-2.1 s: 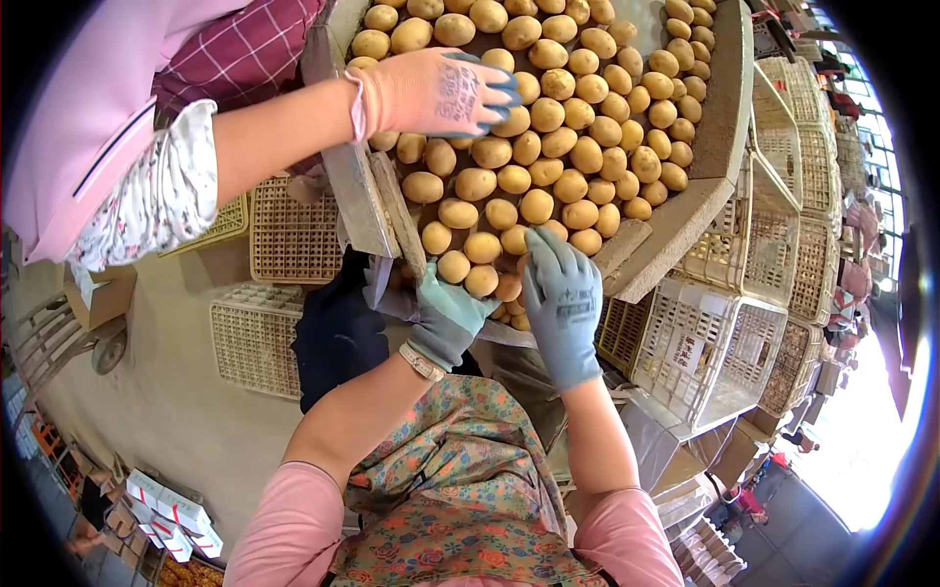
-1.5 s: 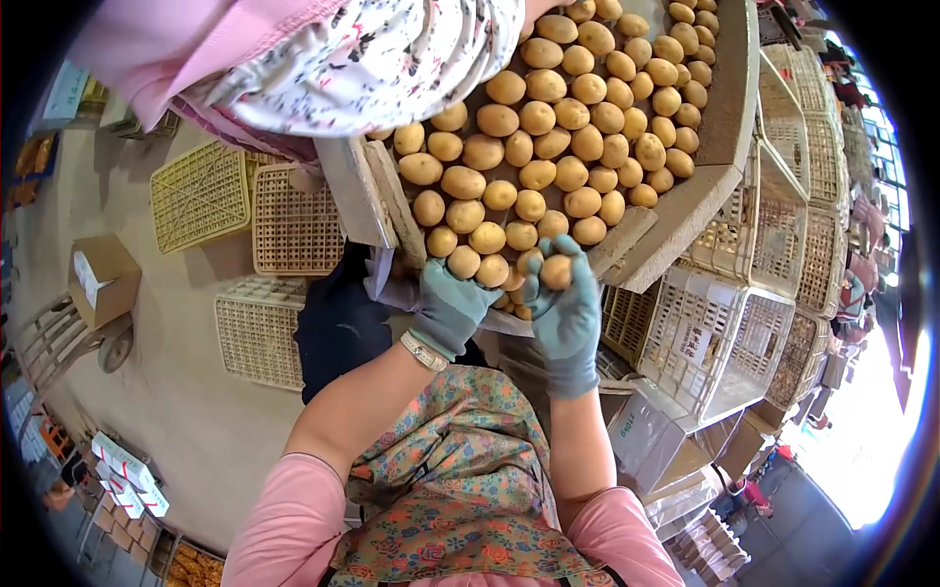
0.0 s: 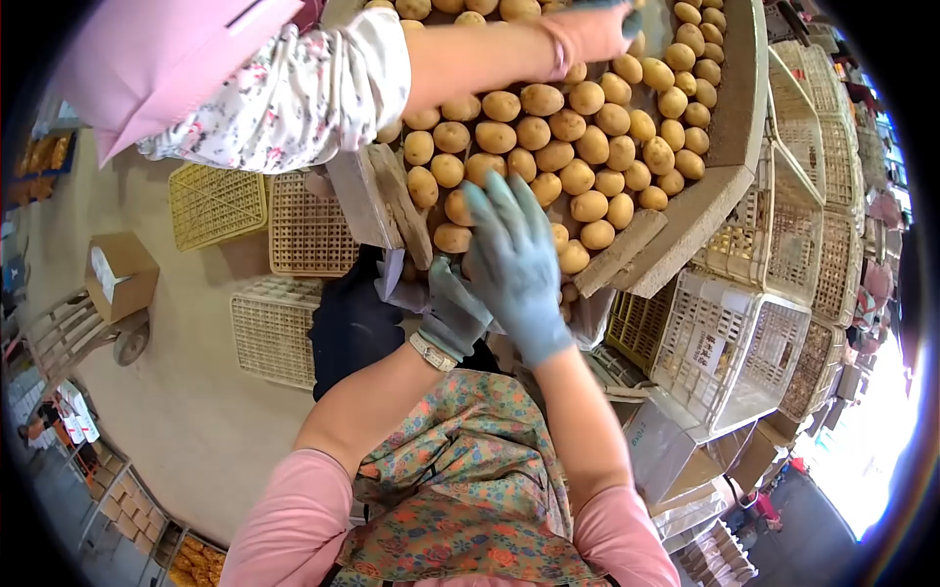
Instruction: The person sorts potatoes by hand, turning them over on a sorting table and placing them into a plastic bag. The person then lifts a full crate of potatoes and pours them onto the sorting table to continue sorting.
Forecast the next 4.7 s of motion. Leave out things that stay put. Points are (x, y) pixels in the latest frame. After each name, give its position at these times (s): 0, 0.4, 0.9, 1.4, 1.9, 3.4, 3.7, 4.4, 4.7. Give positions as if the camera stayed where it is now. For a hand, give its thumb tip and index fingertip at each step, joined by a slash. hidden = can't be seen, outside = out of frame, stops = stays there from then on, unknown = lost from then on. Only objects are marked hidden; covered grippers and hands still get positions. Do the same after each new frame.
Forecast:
two yellow potatoes: hidden hidden hidden hidden hidden (559, 372) (705, 460) hidden hidden
right hand: (481, 246)/(478, 198) (507, 223)/(495, 169) (518, 264)/(521, 226) (458, 259)/(468, 222) (582, 395)/(597, 380) (599, 358)/(556, 324) (716, 452)/(710, 442) (482, 279)/(490, 234) (536, 250)/(527, 213)

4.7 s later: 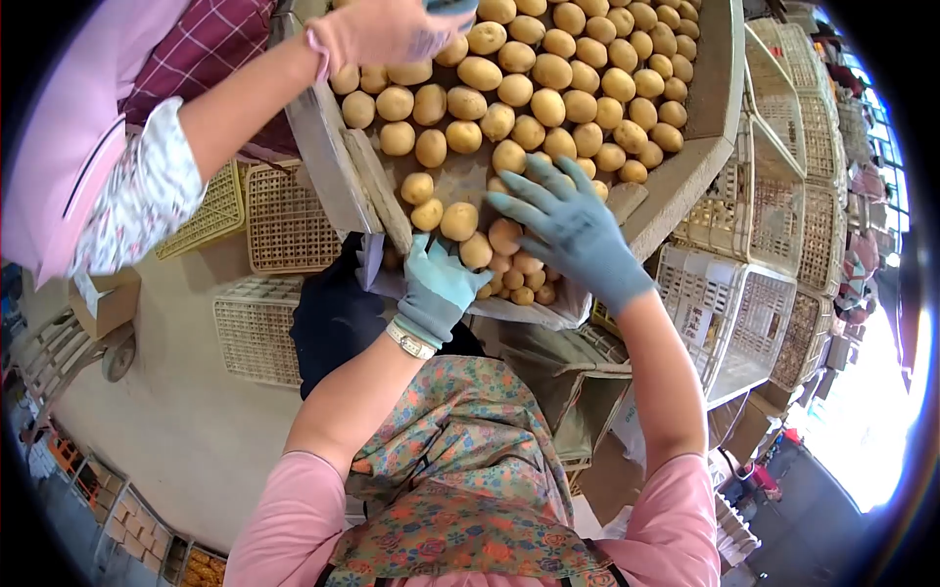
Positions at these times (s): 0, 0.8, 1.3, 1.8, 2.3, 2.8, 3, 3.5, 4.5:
yellow potato: hidden (533, 209) (537, 223) (575, 378) hidden hidden hidden hidden hidden
left hand: (424, 223)/(463, 207) (429, 219)/(479, 204) (430, 220)/(493, 211) (431, 220)/(482, 205) (434, 228)/(478, 209) (452, 225)/(473, 207) (473, 228)/(508, 211) (421, 233)/(469, 213) (428, 234)/(480, 217)
right hand: (517, 228)/(506, 191) (525, 246)/(533, 204) (568, 223)/(532, 194) (573, 366)/(579, 351) (492, 184)/(547, 151) (472, 253)/(474, 210) (421, 225)/(414, 174) (488, 229)/(511, 186) (457, 198)/(487, 177)

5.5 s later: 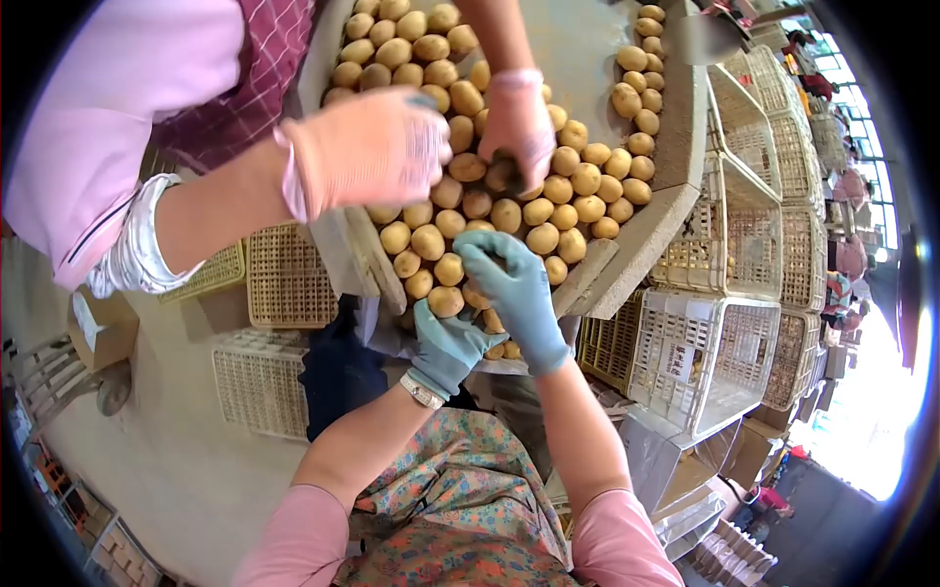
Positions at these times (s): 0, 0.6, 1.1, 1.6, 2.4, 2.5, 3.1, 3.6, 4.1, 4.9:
yellow potato: hidden (466, 304) (586, 406) hidden hidden hidden hidden hidden hidden hidden
left hand: (425, 288)/(473, 270) (445, 288)/(472, 261) (425, 285)/(477, 270) (422, 285)/(472, 266) (423, 289)/(473, 273) (423, 287)/(470, 273) (407, 295)/(445, 279) (414, 285)/(453, 265) (414, 288)/(457, 266) (413, 289)/(460, 271)
right hand: (469, 263)/(471, 244) (503, 302)/(465, 268) (607, 400)/(583, 388) (557, 357)/(569, 320) (698, 255)/(679, 218) (631, 257)/(613, 223) (476, 294)/(459, 254) (509, 355)/(514, 335) (501, 341)/(509, 315) (578, 430)/(594, 411)

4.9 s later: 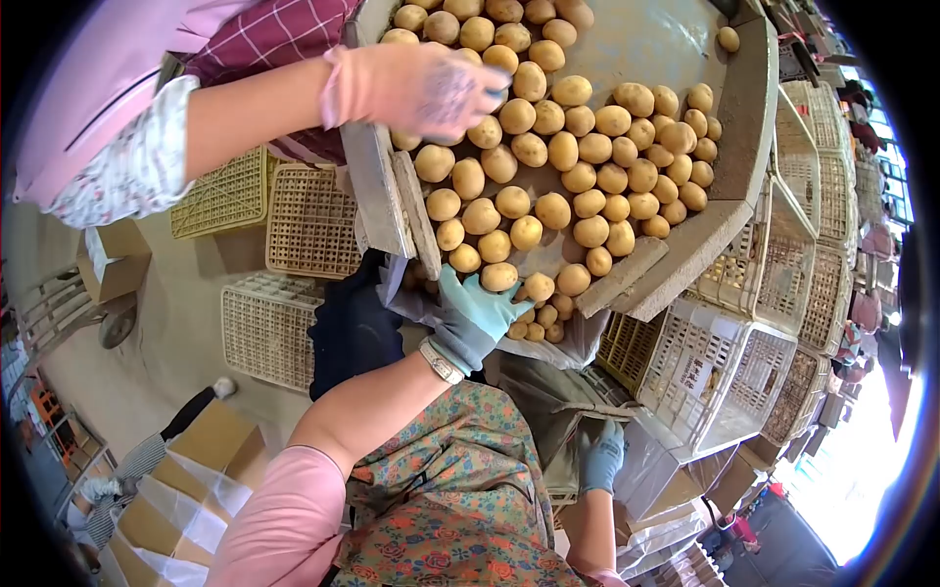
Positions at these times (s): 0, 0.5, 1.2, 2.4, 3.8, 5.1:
left hand: (450, 254)/(500, 242) (471, 268)/(495, 239) (453, 253)/(507, 243) (456, 259)/(508, 254) (461, 258)/(487, 256) (468, 254)/(512, 242)
right hand: (587, 425)/(606, 409) (476, 259)/(462, 215) (556, 234)/(532, 196) (568, 318)/(520, 307) (457, 272)/(450, 232) (591, 440)/(587, 430)

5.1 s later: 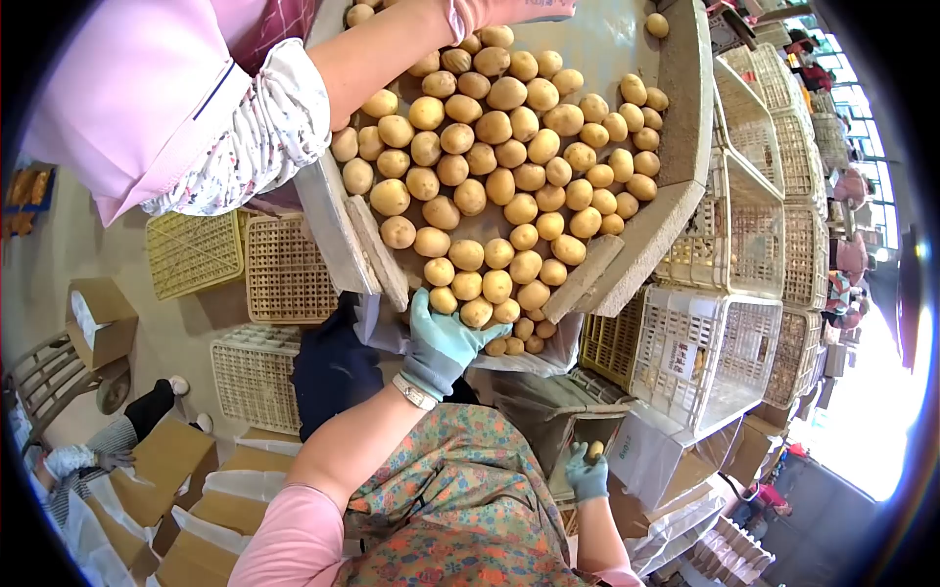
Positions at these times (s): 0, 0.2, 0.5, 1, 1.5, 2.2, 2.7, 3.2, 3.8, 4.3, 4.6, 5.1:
two yellow potatoes: hidden hidden hidden hidden hidden hidden (484, 243) (676, 461) hidden hidden hidden hidden
left hand: (430, 282)/(471, 264) (428, 284)/(469, 265) (436, 296)/(468, 276) (427, 295)/(448, 268) (448, 308)/(462, 278) (409, 286)/(450, 265) (414, 280)/(453, 258) (420, 276)/(464, 255) (415, 279)/(457, 256) (417, 285)/(457, 262) (421, 280)/(462, 262) (415, 291)/(443, 265)
right hand: (589, 441)/(583, 432) (536, 353)/(547, 317) (417, 298)/(430, 256) (408, 281)/(397, 240) (412, 228)/(413, 187) (510, 243)/(505, 222) (490, 261)/(481, 220) (690, 453)/(685, 445) (489, 276)/(493, 241) (531, 409)/(544, 387) (554, 412)/(565, 381) (391, 266)/(390, 217)

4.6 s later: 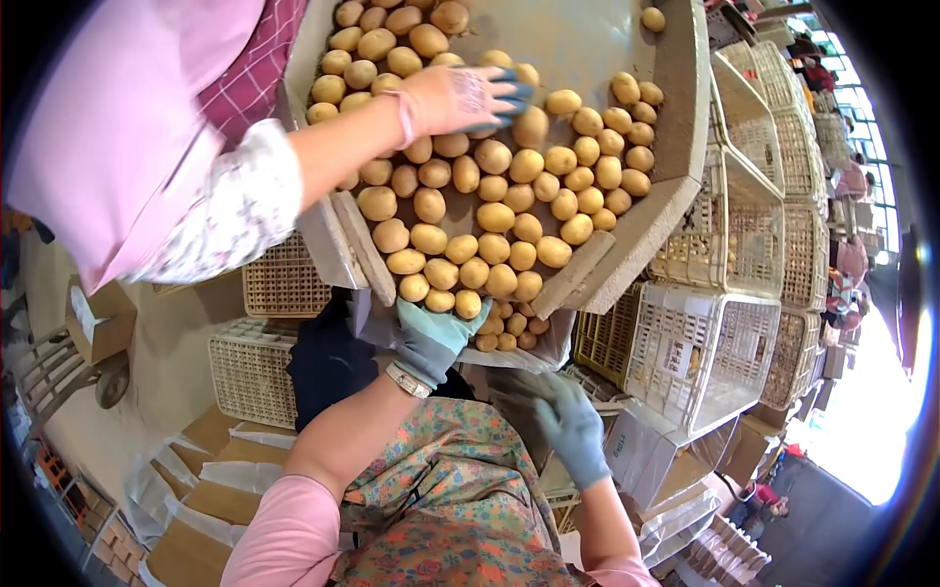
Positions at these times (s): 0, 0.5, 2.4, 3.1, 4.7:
cardboard box with white plastic liner: hidden hidden hidden outside (355, 549)
left hand: (411, 275)/(452, 257) (405, 286)/(433, 260) (442, 294)/(452, 268) (258, 441)/(279, 404) (383, 553)/(377, 549)
right hand: (543, 408)/(555, 378) (378, 261)/(377, 213) (473, 302)/(467, 276) (433, 292)/(398, 262) (438, 272)/(412, 247)

